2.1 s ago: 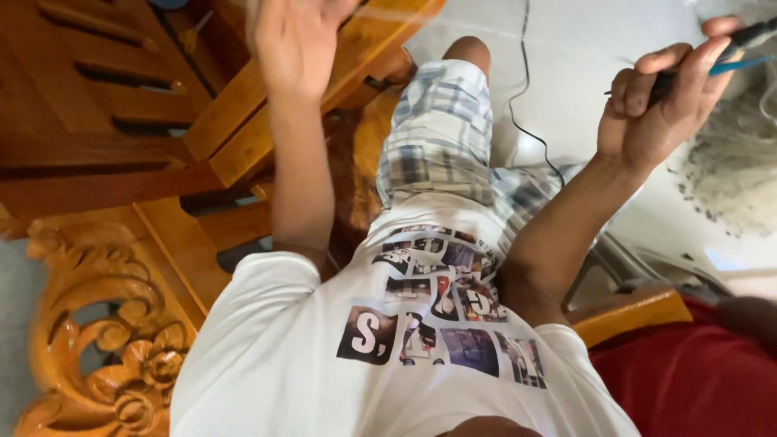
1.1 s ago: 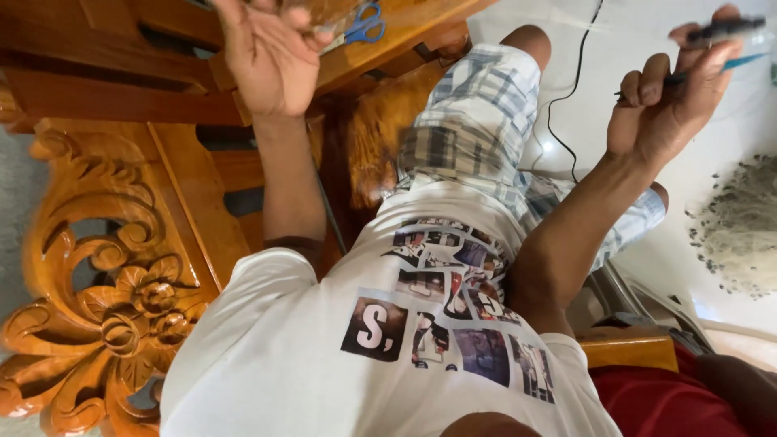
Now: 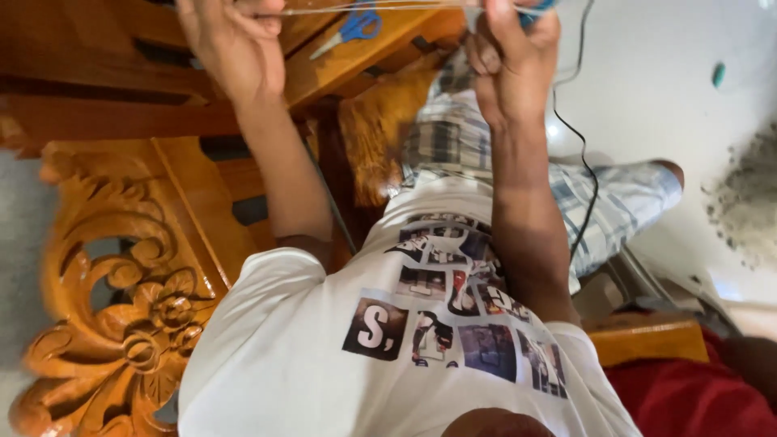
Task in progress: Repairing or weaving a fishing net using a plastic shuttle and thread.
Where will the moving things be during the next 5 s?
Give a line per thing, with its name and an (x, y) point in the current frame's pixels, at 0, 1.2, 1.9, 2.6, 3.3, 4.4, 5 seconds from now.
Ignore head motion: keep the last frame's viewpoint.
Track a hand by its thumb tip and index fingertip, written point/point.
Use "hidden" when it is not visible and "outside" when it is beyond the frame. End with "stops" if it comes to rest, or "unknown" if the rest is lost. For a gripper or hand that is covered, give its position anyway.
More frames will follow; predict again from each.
blue plastic netting shuttle: (529, 12) (520, 69) (509, 94) (520, 72) (516, 77) (506, 91) (513, 93)
clear fishing net with edge line: (376, 7) (443, 39) (437, 74) (431, 57) (408, 48) (407, 64) (406, 56)
left hand: outside (417, 28)/(384, 10) (413, 56)/(383, 37) (412, 38)/(381, 14) (419, 11)/(363, 14) (412, 41)/(344, 30) (402, 7)/outside
right hand: (494, 9)/(502, 9) (495, 68)/(497, 66) (474, 100)/(484, 95) (488, 78)/(496, 75) (489, 82)/(496, 82) (479, 106)/(486, 101) (485, 100)/(491, 96)

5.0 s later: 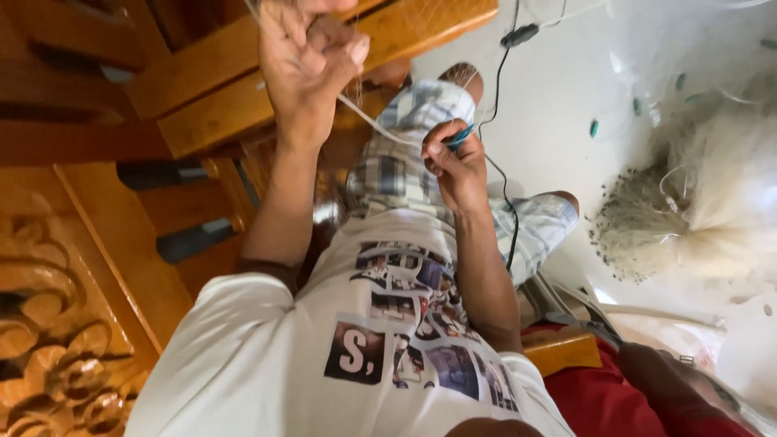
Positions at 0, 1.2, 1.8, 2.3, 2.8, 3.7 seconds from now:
blue plastic netting shuttle: (456, 140) (511, 115) (507, 142) (489, 140) (503, 148) (469, 153)
clear fishing net with edge line: (362, 97) (395, 91) (441, 84) (415, 96) (465, 79) (432, 90)
black oblong net float: (520, 35) (583, 60) (575, 90) (568, 63) (588, 67) (570, 67)
left hand: (363, 54)/(303, 34) (310, 86)/outside (436, 28)/(456, 0) (407, 41)/(413, 20) (509, 30)/(535, 7) (424, 50)/(433, 34)
right hand: (431, 143)/(437, 140) (490, 101)/(489, 92) (480, 133)/(481, 124) (465, 133)/(467, 127) (478, 137)/(480, 130) (448, 163)/(451, 131)

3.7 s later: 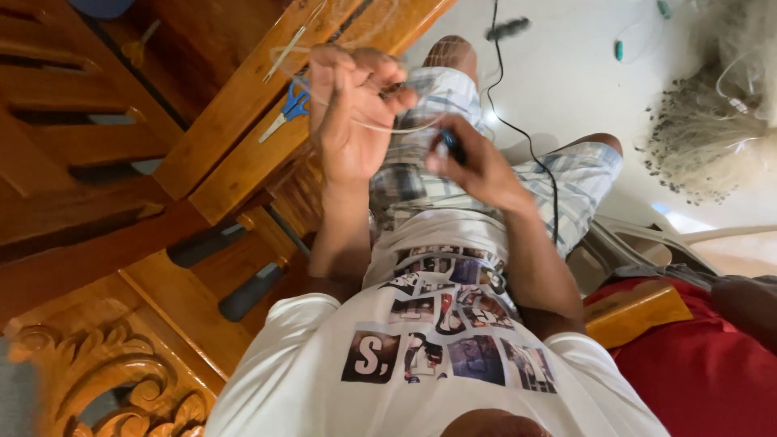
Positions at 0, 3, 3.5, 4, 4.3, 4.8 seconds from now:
blue plastic netting shuttle: (450, 143) hidden (530, 85) (527, 79) (518, 100) (511, 79)
clear fishing net with edge line: (382, 103) (441, 80) (422, 66) (410, 68) (415, 80) (397, 83)
left hand: (347, 78)/(348, 62) (433, 85)/(442, 43) (452, 80)/(416, 51) (437, 81)/(401, 53) (438, 95)/(403, 65) (403, 99)/(378, 78)

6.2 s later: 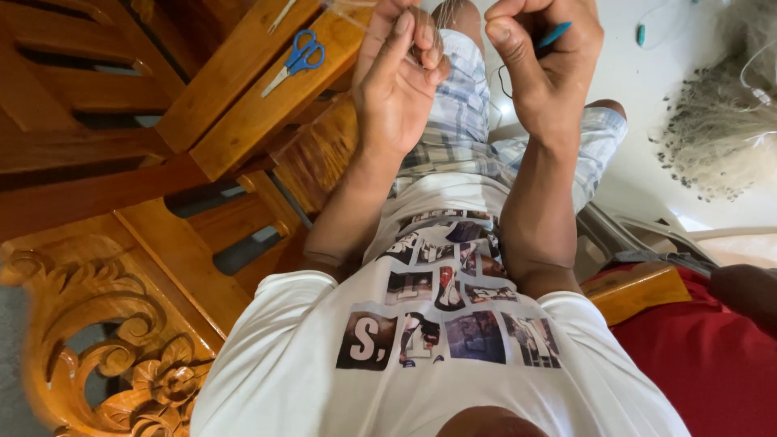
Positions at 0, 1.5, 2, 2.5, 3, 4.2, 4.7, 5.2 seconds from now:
blue plastic netting shuttle: (546, 40) (528, 79) (539, 81) (539, 71) (540, 67) (526, 94) (521, 86) (521, 77)
clear fishing net with edge line: (419, 27) (415, 75) (425, 64) (410, 46) (401, 47) (390, 76) (394, 62) (395, 59)
left hand: (405, 27)/(412, 7) (415, 49)/(429, 45) (412, 47)/(429, 14) (397, 25)/(406, 5) (399, 39)/(415, 34) (432, 93)/(442, 75) (429, 79)/(439, 58) (422, 74)/(438, 56)
right hand: (487, 23)/(497, 22) (465, 66)/(479, 61) (477, 71)/(489, 66) (481, 59)/(489, 59) (478, 57)/(491, 55) (454, 72)/(471, 70) (451, 54)/(463, 52) (455, 52)/(463, 50)

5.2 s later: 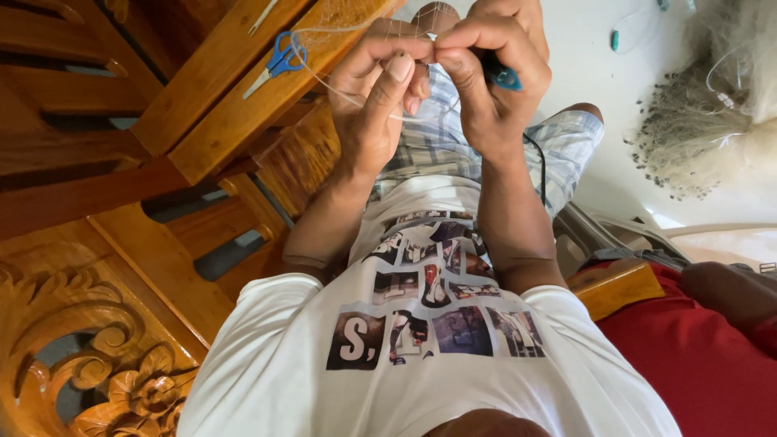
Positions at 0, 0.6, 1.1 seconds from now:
blue plastic netting shuttle: (500, 73) (485, 89) (445, 53)
clear fishing net with edge line: (376, 55) (367, 54) (336, 48)
left hand: (404, 70)/(419, 53) (414, 80)/(416, 62) (396, 77)/(401, 67)
right hand: (436, 48)/(443, 46) (419, 58)/(428, 52) (429, 44)/(439, 40)

